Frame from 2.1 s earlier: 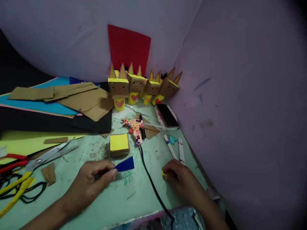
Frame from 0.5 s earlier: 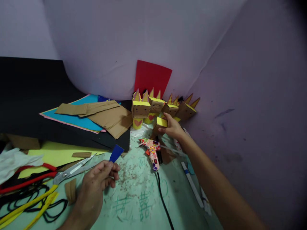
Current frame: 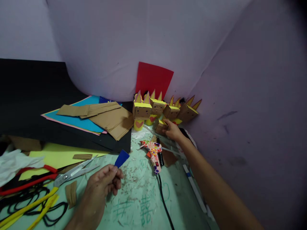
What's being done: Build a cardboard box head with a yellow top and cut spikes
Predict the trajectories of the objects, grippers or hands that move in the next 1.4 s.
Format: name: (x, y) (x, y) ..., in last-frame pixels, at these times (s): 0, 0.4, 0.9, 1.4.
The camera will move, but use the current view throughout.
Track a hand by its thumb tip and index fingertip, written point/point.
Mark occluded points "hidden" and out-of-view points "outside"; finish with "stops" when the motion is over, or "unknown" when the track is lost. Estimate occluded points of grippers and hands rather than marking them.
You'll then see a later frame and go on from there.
blue triangular cardboard piece: (122, 158) (124, 161) (136, 189) (134, 184)
left hand: (121, 166)/(120, 176) (124, 168)/(122, 177) (132, 186)/(127, 200) (132, 180)/(134, 171)
right hand: (164, 131)/(162, 121) (165, 132)/(163, 123) (137, 179)/(138, 175) (137, 189)/(140, 178)

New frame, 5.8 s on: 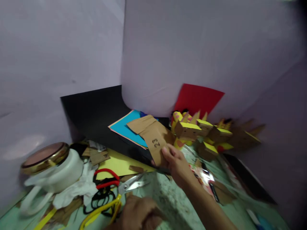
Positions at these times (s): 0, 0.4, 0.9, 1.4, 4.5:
blue triangular cardboard piece: hidden (165, 177) (168, 187) (164, 179) hidden
cardboard piece marked 23: (156, 144) (178, 182) (173, 193) (175, 184) (149, 137)
left hand: (156, 212)/(158, 215) (170, 173)/(165, 179) (176, 186)/(168, 188) (169, 182)/(165, 191) outside
right hand: (160, 146)/(154, 146) (199, 197)/(188, 197) (191, 220)/(184, 204) (194, 203)/(189, 193) (125, 178)/(130, 171)

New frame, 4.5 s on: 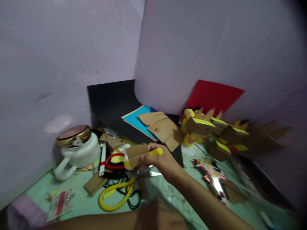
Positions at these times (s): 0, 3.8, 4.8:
small plain cardboard piece: (137, 155) (191, 195) (190, 194)
yellow paper strip: (156, 152) (215, 189) (215, 189)
left hand: outside (199, 196)/(187, 183) (196, 197)/(189, 186)
right hand: (142, 160)/(146, 155) (195, 199)/(193, 201) (195, 203)/(192, 200)

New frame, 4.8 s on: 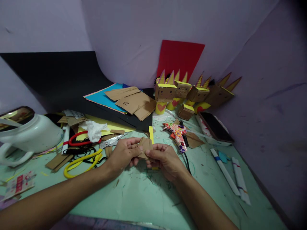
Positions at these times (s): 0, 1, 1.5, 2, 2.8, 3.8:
small plain cardboard piece: (145, 148) (147, 151) (148, 150) (149, 151) stops
right hand: (143, 152)/(148, 152) (145, 150)/(146, 153) (148, 147)/(149, 150) (146, 148)/(148, 151) (148, 147)/(147, 148) (146, 150)/(145, 150)

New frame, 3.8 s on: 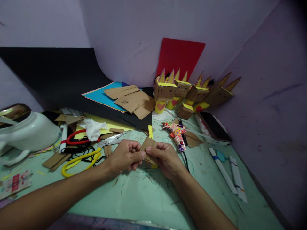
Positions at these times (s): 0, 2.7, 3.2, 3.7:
small plain cardboard piece: (150, 150) hidden hidden (153, 136)

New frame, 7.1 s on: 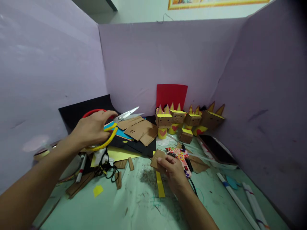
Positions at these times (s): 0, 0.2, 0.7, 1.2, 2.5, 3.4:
small plain cardboard piece: (158, 160) (158, 161) (122, 165) (155, 150) (161, 172) (161, 172)
scissors with red and yellow handles: (115, 121) (113, 116) (123, 132) hidden (147, 155) (149, 156)
black cord: (106, 167) (110, 164) (120, 170) stops
left hand: (115, 129)/(116, 115) (116, 130)/(115, 119) (127, 144)/(124, 134) unknown
right hand: (157, 158)/(157, 158) (157, 159)/(157, 158) (123, 169)/(124, 166) (150, 152)/(153, 153) unknown

